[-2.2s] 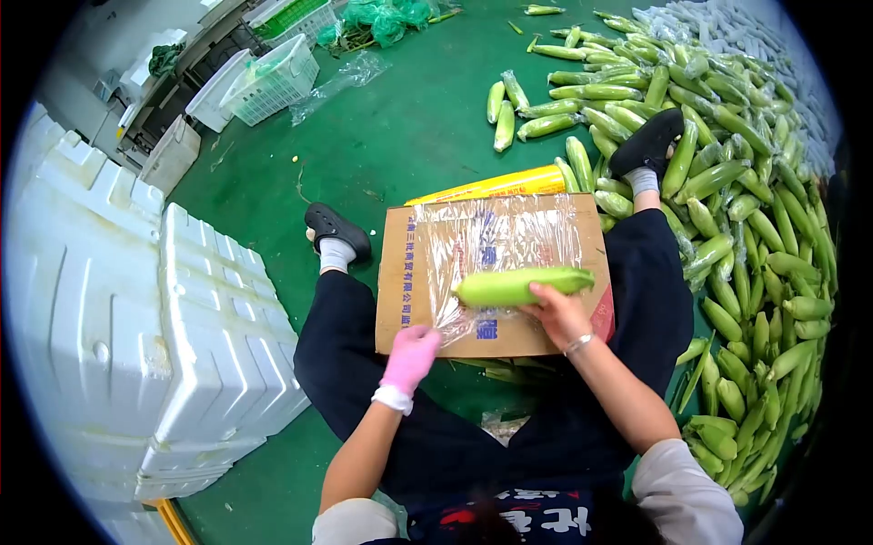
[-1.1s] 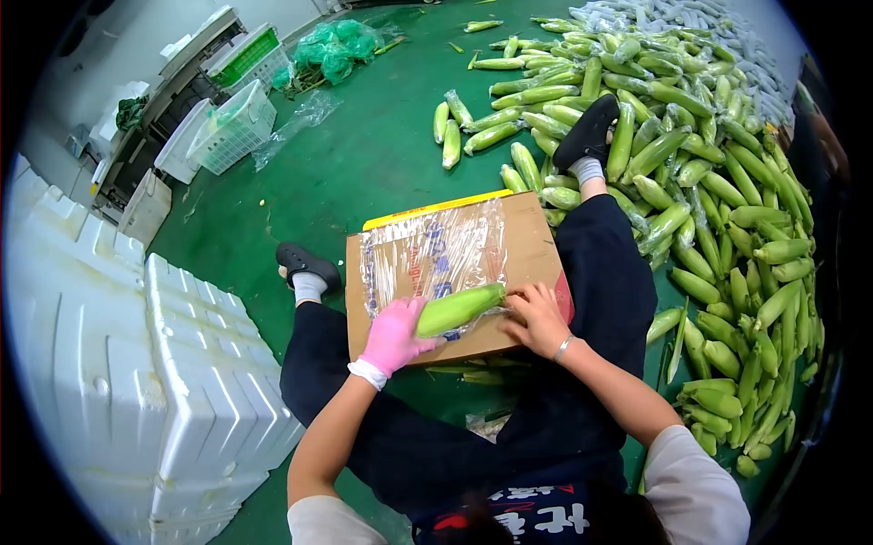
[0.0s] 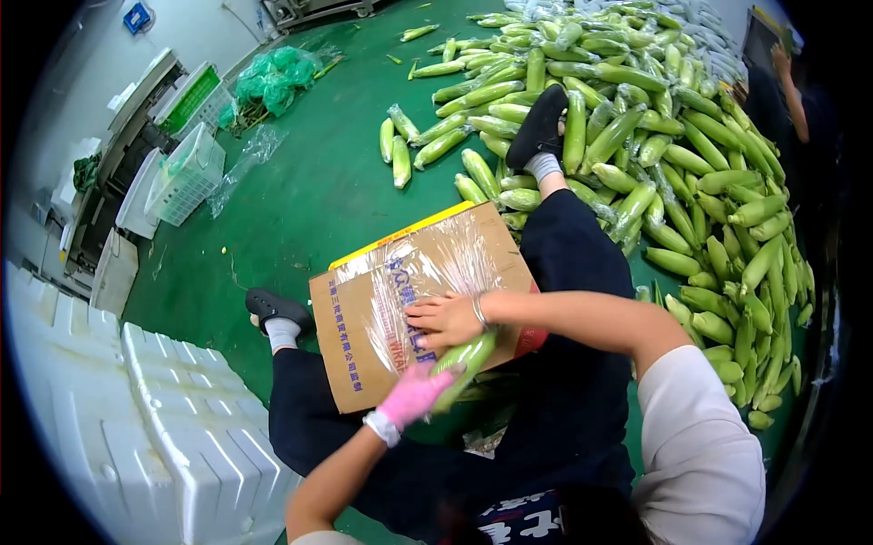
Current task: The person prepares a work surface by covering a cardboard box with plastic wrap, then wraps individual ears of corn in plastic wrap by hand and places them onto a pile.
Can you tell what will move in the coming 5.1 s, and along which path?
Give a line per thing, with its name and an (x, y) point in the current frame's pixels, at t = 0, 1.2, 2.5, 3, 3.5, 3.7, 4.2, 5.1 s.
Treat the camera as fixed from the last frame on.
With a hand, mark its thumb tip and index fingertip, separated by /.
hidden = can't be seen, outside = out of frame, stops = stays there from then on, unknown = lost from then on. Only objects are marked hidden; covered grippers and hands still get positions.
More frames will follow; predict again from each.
green ear of corn: (460, 369) (669, 62) hidden hidden hidden hidden hidden hidden
wrapped ear of corn: hidden (652, 288) (650, 305) (575, 318) (652, 305) (674, 216) hidden hidden
wrapped ear of corn: (650, 314) (650, 314) (650, 314) (641, 314) (669, 326) (669, 237) hidden hidden
left hand: (462, 373)/(454, 375) (496, 308)/(490, 294) (653, 354)/(637, 324) (596, 375)/(584, 361) (644, 382)/(638, 326) (630, 381)/(628, 346) (466, 368)/(462, 357) (348, 374)/(330, 366)
right hand: (423, 348)/(410, 321) (653, 151)/(658, 136) (688, 284)/(652, 277) (622, 340)/(648, 330) (682, 347)/(645, 327) (676, 248)/(662, 234) (715, 139)/(718, 125) (608, 268)/(610, 238)

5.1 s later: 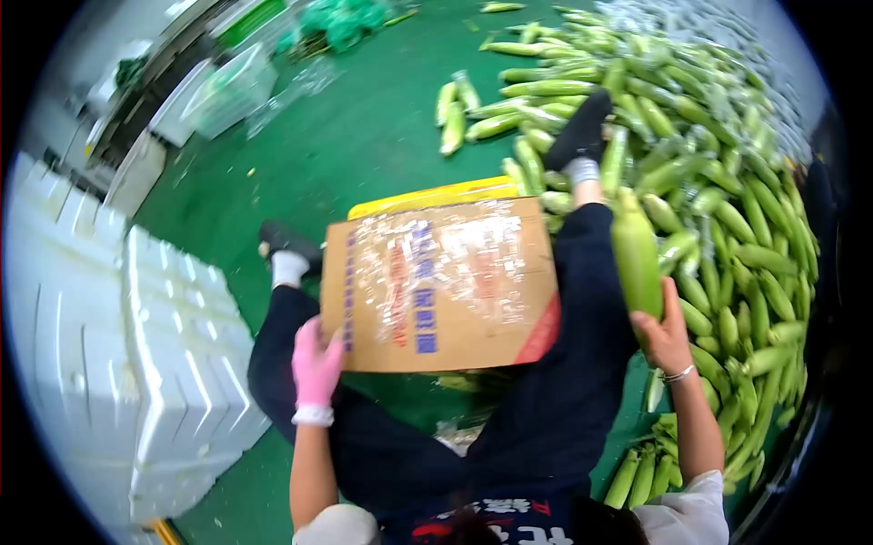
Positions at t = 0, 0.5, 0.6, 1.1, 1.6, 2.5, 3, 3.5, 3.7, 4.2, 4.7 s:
green ear of corn: (636, 259) (416, 295) (411, 317) (450, 291) (437, 295) (489, 446) (720, 163) hidden hidden hidden hidden
green ear of corn: (689, 315) (689, 315) (689, 315) (689, 315) (689, 315) (689, 315) (689, 315) (684, 317) (685, 319) (405, 211) (430, 244)
left hand: (343, 335)/(327, 322) (345, 331)/(344, 346) (325, 317)/(329, 331) (426, 323)/(412, 287) (430, 320)/(410, 279) (465, 467)/(470, 457) (571, 259)/(563, 224) (527, 326)/(520, 285) (440, 318)/(422, 293) (378, 278)/(369, 289) (430, 266)/(408, 233)
right hand: (635, 311)/(645, 280) (447, 320)/(437, 280) (450, 336)/(434, 296) (535, 286)/(535, 280) (442, 277)/(455, 262) (514, 424)/(508, 418) (699, 208)/(700, 210) (689, 297)/(682, 324) (693, 314)/(684, 313) (449, 227)/(432, 193) (469, 262)/(470, 231)

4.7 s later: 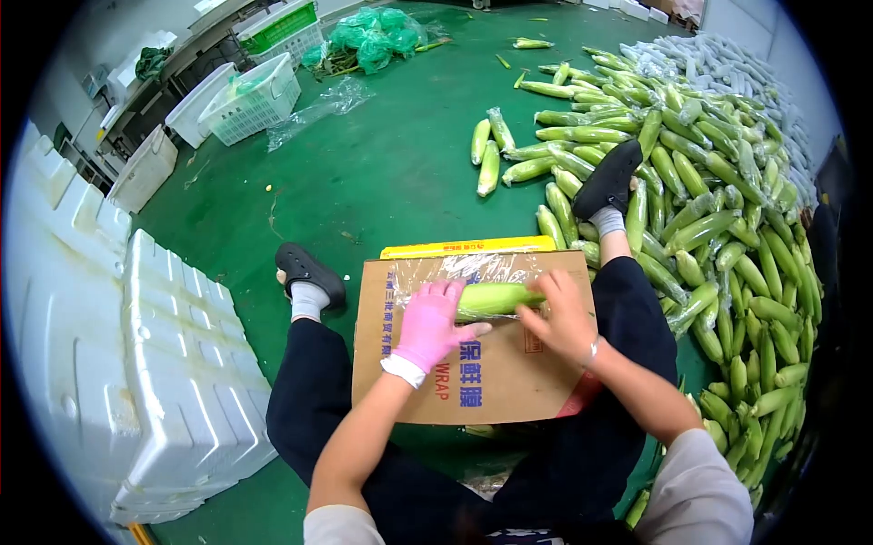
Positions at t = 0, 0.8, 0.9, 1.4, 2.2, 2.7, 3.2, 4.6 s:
green ear of corn: (488, 298) (501, 335) (504, 323) (531, 480) (670, 430) (709, 194) hidden hidden
green ear of corn: hidden hidden hidden hidden (775, 342) (730, 358) (699, 366) (541, 394)
left hand: (482, 319)/(460, 283) (486, 357)/(475, 314) (489, 344)/(475, 299) (521, 490)/(501, 504) (694, 448)/(691, 402) (543, 351)/(536, 336) (408, 378)/(397, 370) (488, 396)/(485, 343)
right hand: (522, 318)/(526, 286) (501, 305)/(511, 296) (470, 294)/(472, 294) (494, 380)/(485, 335) (642, 444)/(606, 472) (732, 293)/(738, 291) (690, 364)/(701, 359) (600, 333)/(597, 329)

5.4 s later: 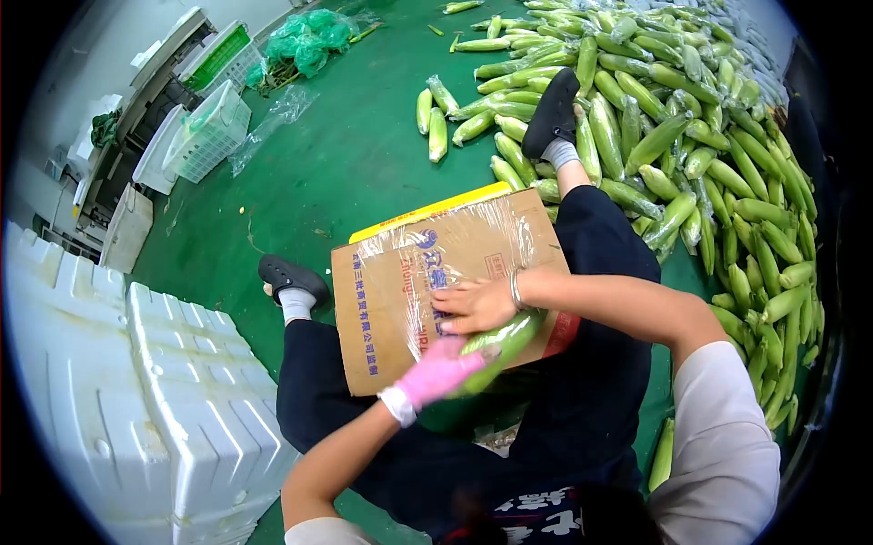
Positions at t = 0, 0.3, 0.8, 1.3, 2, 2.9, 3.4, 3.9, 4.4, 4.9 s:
green ear of corn: (494, 350) (528, 455) (727, 302) (621, 113) hidden hidden hidden hidden hidden hidden
green ear of corn: hidden hidden hidden hidden (494, 268) (469, 308) (463, 293) (504, 401) (529, 421) (661, 327)
left hand: (497, 357)/(489, 347) (514, 462)/(494, 467) (583, 309)/(565, 273) (461, 295)/(455, 288) (412, 353)/(386, 359) (449, 338)/(429, 307) (453, 320)/(429, 281) (503, 406)/(491, 427) (521, 455)/(521, 443) (706, 315)/(687, 283)
right hand: (447, 332)/(434, 302) (469, 350)/(447, 317) (591, 389)/(578, 408) (701, 247)/(714, 239) (544, 302)/(535, 250) (553, 274)/(555, 269) (446, 272)/(448, 260) (460, 345)/(437, 307) (526, 376)/(525, 378) (672, 293)/(664, 292)

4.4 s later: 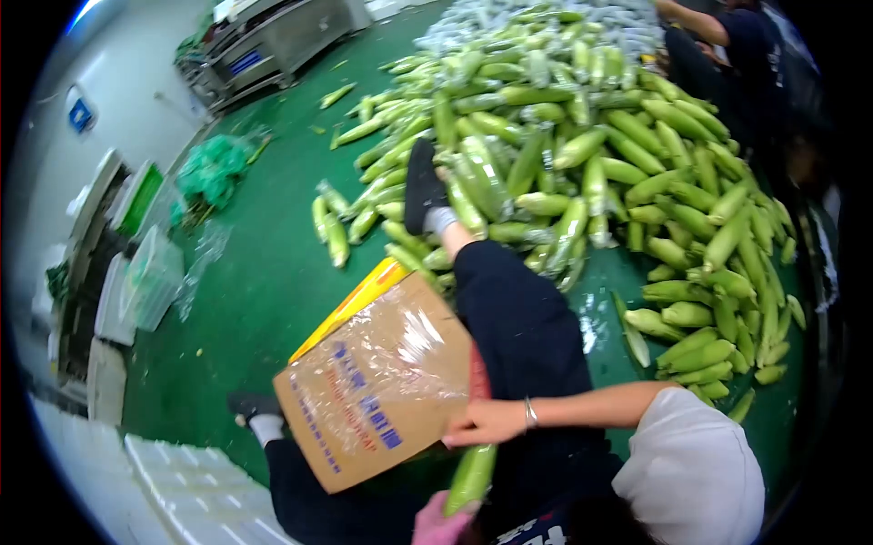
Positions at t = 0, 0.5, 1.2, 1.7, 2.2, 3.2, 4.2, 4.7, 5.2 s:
green ear of corn: (471, 477) (555, 362) hidden hidden hidden hidden hidden hidden hidden
green ear of corn: hidden hidden hidden (418, 317) (359, 421) (398, 421) (438, 449) (454, 480) (481, 193)
left hand: (475, 506)/(475, 496) (581, 344)/(548, 322) (345, 389)/(345, 385) (349, 441)/(324, 444) (293, 446)/(302, 447) (393, 453)/(369, 431) (447, 476)/(421, 473) (469, 514)/(460, 496) (501, 307)/(480, 283)
right hand: (448, 442)/(453, 442) (574, 314)/(565, 317) (655, 185)/(658, 178) (450, 344)/(433, 300) (392, 427)/(357, 401) (463, 363)/(457, 361) (393, 426)/(366, 398) (456, 437)/(455, 434) (493, 243)/(501, 247)

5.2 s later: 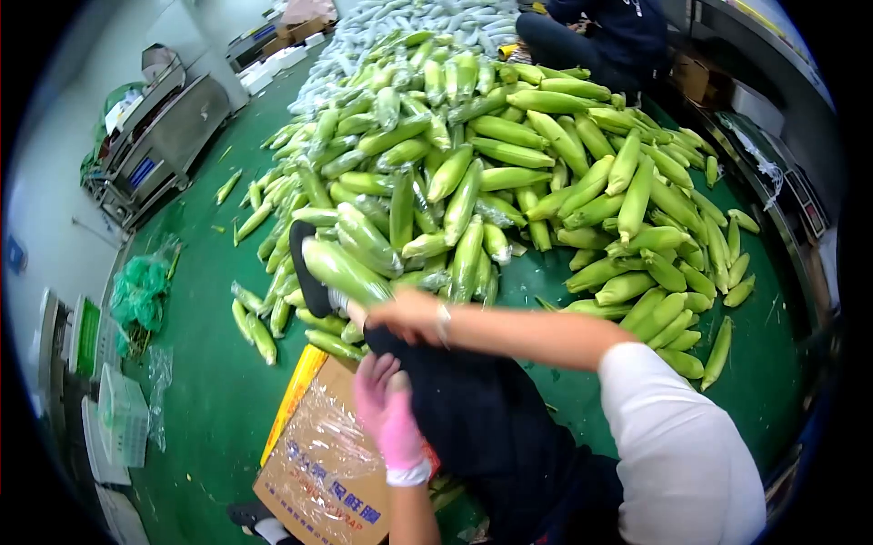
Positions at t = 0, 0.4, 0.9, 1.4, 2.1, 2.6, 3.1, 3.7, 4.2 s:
green ear of corn: hidden hidden (315, 441) (339, 488) (338, 492) (332, 483) (390, 513) (359, 481) (410, 514)
left hand: (396, 383)/(372, 364) (338, 533)/(333, 528) (343, 523)/(329, 534) (270, 537)/(274, 531) (304, 542)/(313, 544) (355, 510)/(309, 487) (393, 534)/(364, 514) (368, 501)/(334, 484) (395, 510)/(417, 517)
right hand: (374, 318)/(387, 316) (583, 228)/(573, 204) (332, 410)/(327, 392) (336, 456)/(346, 451) (346, 466)/(348, 454) (352, 469)/(351, 439) (389, 475)/(387, 474) (327, 492)/(329, 483) (374, 514)/(366, 512)

